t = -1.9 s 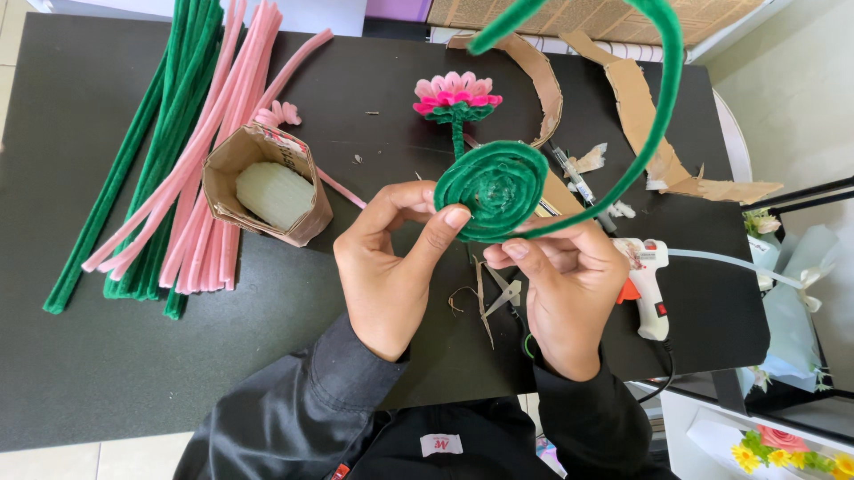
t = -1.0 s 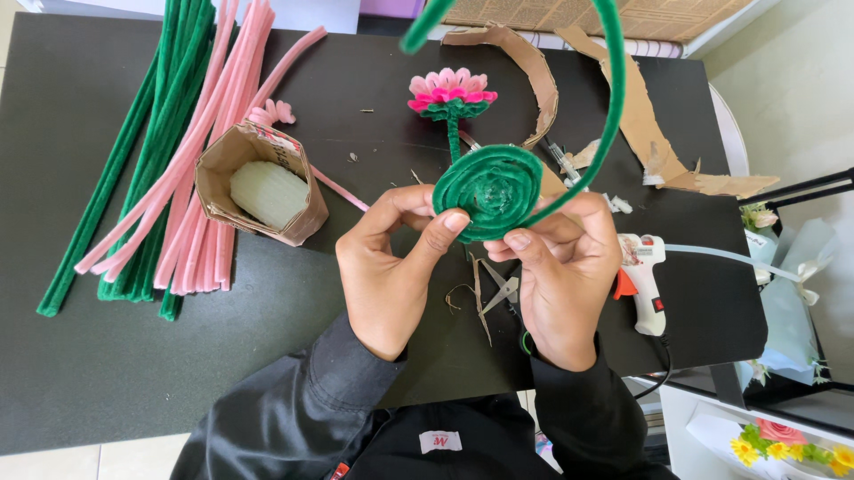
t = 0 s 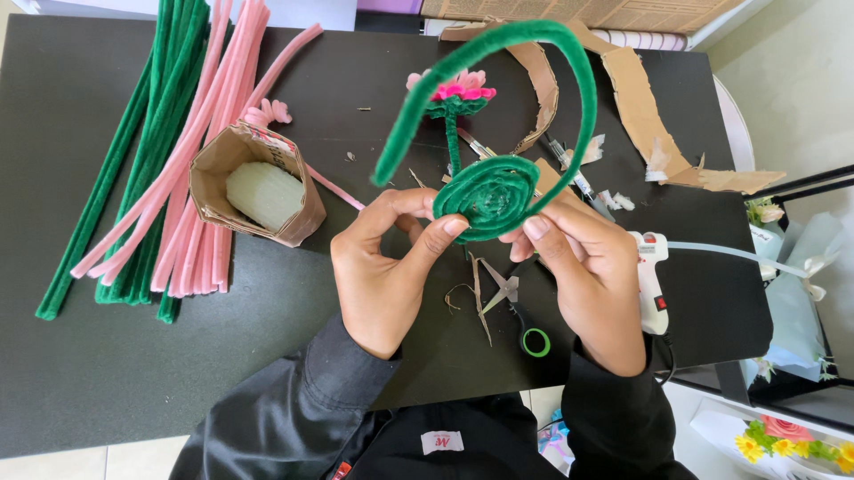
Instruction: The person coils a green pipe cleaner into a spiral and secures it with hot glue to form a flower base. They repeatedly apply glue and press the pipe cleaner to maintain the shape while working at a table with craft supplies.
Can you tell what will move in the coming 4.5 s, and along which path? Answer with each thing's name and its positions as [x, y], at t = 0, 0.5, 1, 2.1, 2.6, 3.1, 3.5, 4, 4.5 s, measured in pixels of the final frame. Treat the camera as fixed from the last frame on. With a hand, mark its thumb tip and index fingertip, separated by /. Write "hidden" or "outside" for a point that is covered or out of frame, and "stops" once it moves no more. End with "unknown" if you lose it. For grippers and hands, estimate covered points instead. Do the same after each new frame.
green pipe cleaner spiral: [486, 197] [486, 204] [481, 202] [466, 194] [473, 197] [479, 203] [478, 215] [464, 230] [469, 226]
left hand: [458, 218]/[444, 209] [459, 218]/[448, 207] [456, 214]/[446, 208] [435, 210]/[425, 199] [444, 212]/[433, 203] [452, 216]/[441, 211] [484, 238]/[470, 208] [484, 238]/[481, 213] [492, 257]/[460, 206]
right hand: [533, 217]/[501, 227] [526, 229]/[519, 237] [529, 227]/[502, 238] [533, 269]/[519, 245] [537, 221]/[536, 210] [539, 221]/[538, 205] [547, 210]/[553, 202] [551, 207]/[547, 201] [538, 205]/[546, 200]

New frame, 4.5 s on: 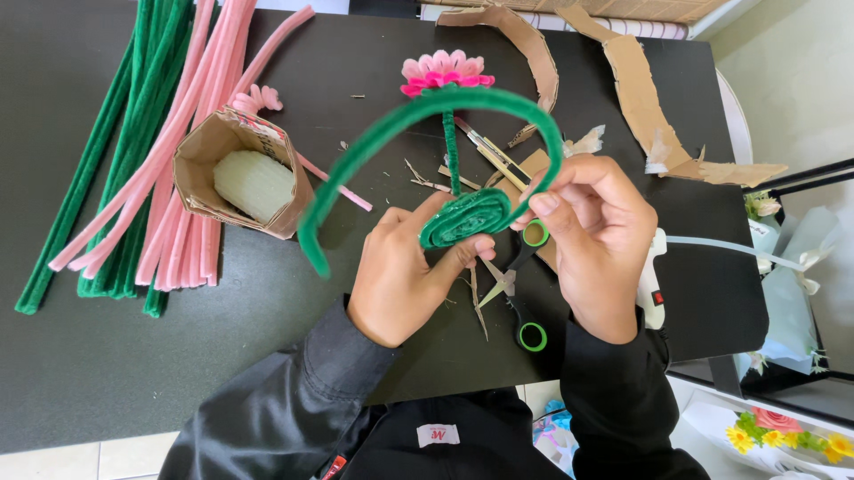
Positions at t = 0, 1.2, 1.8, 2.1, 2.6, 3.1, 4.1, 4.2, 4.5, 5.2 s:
green pipe cleaner spiral: [466, 219] [449, 218] [451, 223] [455, 224] [449, 222] [451, 222] [444, 236] [444, 239] [441, 241] [447, 235]
white hot glue gun: [657, 249] [657, 249] [657, 249] [657, 249] [657, 249] [657, 249] [657, 249] [657, 249] [637, 241] [682, 231]
square cardboard piece: [532, 175] [532, 175] [532, 175] [532, 175] [532, 175] [532, 175] [532, 175] [532, 175] [532, 175] [598, 172]
left hand: [488, 250]/[456, 197] [471, 235]/[476, 238] [491, 249]/[463, 236] [507, 266]/[469, 236] [489, 245]/[464, 231] [500, 250]/[471, 242] [477, 252]/[465, 235] [479, 252]/[466, 235] [481, 251]/[466, 236] [486, 256]/[470, 226]
right hand: [537, 197]/[545, 192] [482, 230]/[491, 220] [475, 237]/[482, 239] [487, 236]/[489, 235] [504, 229]/[499, 216] [493, 223]/[494, 216] [670, 262]/[675, 254] [700, 272]/[706, 270] [606, 282]/[654, 274] [644, 274]/[682, 269]

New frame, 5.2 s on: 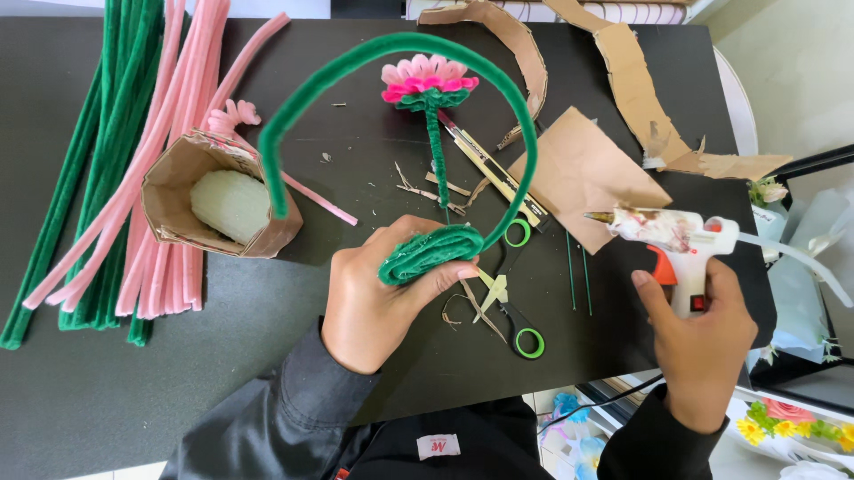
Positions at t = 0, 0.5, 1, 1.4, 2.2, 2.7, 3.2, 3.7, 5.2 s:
green pipe cleaner spiral: [431, 253] [441, 253] [449, 255] [447, 252] [454, 260] [454, 260] [456, 262] [460, 264] [490, 335]
white hot glue gun: [678, 243] [787, 268] [654, 274] [643, 270] [637, 270] [653, 267] [668, 254] [673, 249] [633, 193]
square cardboard piece: [588, 177] [575, 180] stops
left hand: [473, 274]/[455, 242] [479, 278]/[467, 248] [487, 283]/[472, 249] [487, 282]/[470, 250] [484, 286]/[449, 254] [484, 287]/[451, 255] [485, 288]/[450, 258] [486, 291]/[453, 254] [472, 279]/[478, 283]
right hand: [644, 275]/[684, 268] [708, 279]/[750, 285] [609, 297]/[665, 328] [607, 293]/[663, 340] [612, 291]/[661, 333] [621, 290]/[683, 346] [628, 283]/[697, 346] [628, 279]/[702, 342] [624, 224]/[667, 192]

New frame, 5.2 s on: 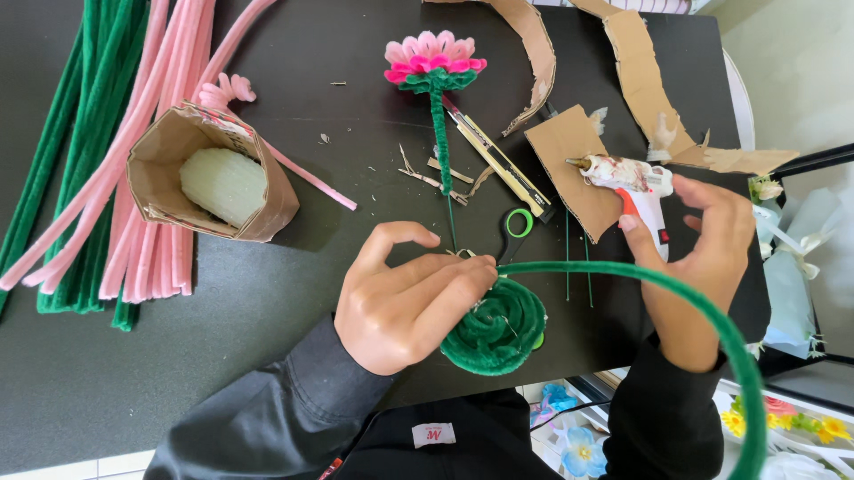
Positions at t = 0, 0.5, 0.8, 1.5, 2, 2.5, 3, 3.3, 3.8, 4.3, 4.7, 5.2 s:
green pipe cleaner spiral: [494, 327] [458, 259] [459, 251] [459, 250] [459, 248] [459, 251] [459, 252] [458, 250] [459, 250] [488, 221] [485, 215] [471, 223]
square cardboard piece: [576, 171] [570, 144] stops
left hand: [477, 268]/[482, 273] [492, 284]/[469, 250] [497, 285]/[465, 265] [498, 281]/[480, 260] [500, 280]/[485, 258] [498, 283]/[489, 265] [500, 285]/[482, 266] [498, 283]/[482, 265] [499, 278]/[476, 257] [487, 264]/[443, 187] [273, 385]/[445, 250] [284, 415]/[282, 217]
right hand: [628, 216]/[674, 185] [548, 239]/[551, 226] [528, 229]/[530, 223] [521, 227]/[516, 226] [513, 224]/[508, 220] [506, 216]/[505, 223] [505, 223]/[504, 200] [507, 223]/[500, 215] [487, 251]/[503, 217] [520, 218]/[542, 189] [518, 212]/[538, 183] [504, 223]/[522, 193]

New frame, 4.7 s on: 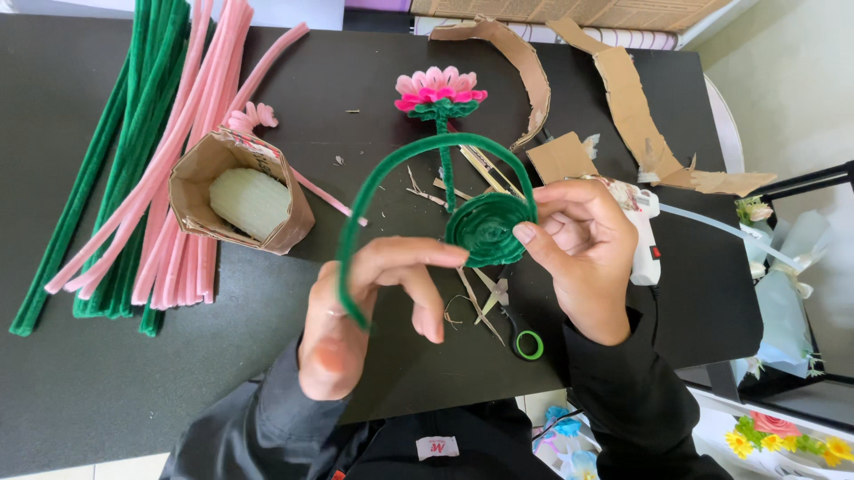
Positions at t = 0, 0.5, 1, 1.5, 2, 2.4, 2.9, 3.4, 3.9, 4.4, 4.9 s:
green pipe cleaner spiral: [488, 229] [475, 236] [478, 252] [474, 250] [473, 247] [478, 243] [473, 239] [474, 241] [480, 237] [475, 231] [478, 229]
left hand: [318, 354]/[453, 257] [328, 375]/[324, 220] [479, 213]/[492, 201] [461, 210]/[468, 222] [462, 212]/[473, 225] [471, 235]/[464, 222] [461, 230]/[458, 216] [463, 233]/[463, 217] [465, 222]/[489, 174] [459, 217]/[474, 182] [465, 217]/[470, 184]
right hand: [518, 227]/[536, 201] [505, 237]/[521, 210] [504, 249]/[515, 220] [501, 242]/[511, 223] [499, 231]/[503, 220] [562, 198]/[542, 205] [596, 191]/[586, 205] [486, 249]/[486, 200] [487, 248]/[494, 235] [491, 243]/[495, 239] [497, 236]/[499, 233]

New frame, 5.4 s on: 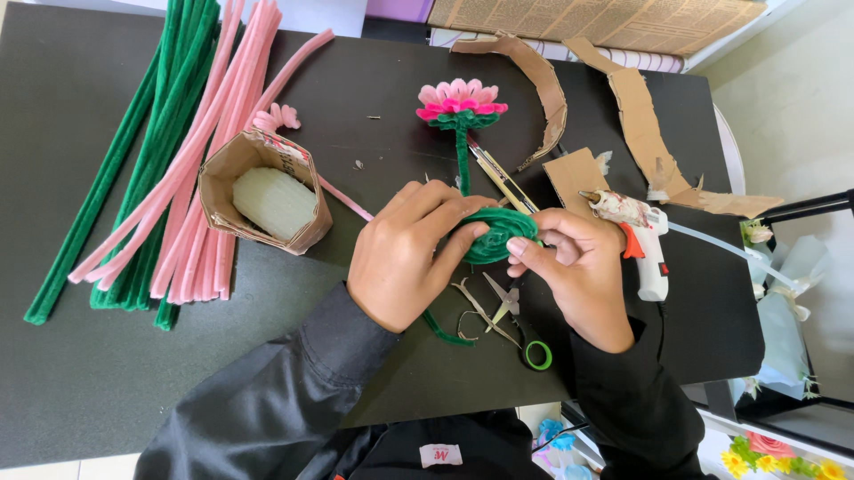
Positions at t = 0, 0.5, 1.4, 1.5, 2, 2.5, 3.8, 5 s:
green pipe cleaner spiral: [496, 235] [499, 245] [495, 250] [495, 250] [491, 246] [484, 242] [519, 243] [505, 247]
left hand: [480, 221]/[493, 202] [490, 231]/[486, 226] [499, 246]/[493, 224] [495, 242]/[492, 224] [487, 231]/[482, 216] [484, 226]/[475, 213] [492, 242]/[515, 213] [483, 227]/[512, 206]
right hand: [510, 243]/[513, 237] [518, 230]/[512, 223] [530, 227]/[525, 236] [528, 227]/[521, 233] [529, 236]/[521, 217] [554, 220]/[552, 217] [523, 238]/[525, 231] [526, 232]/[528, 211]

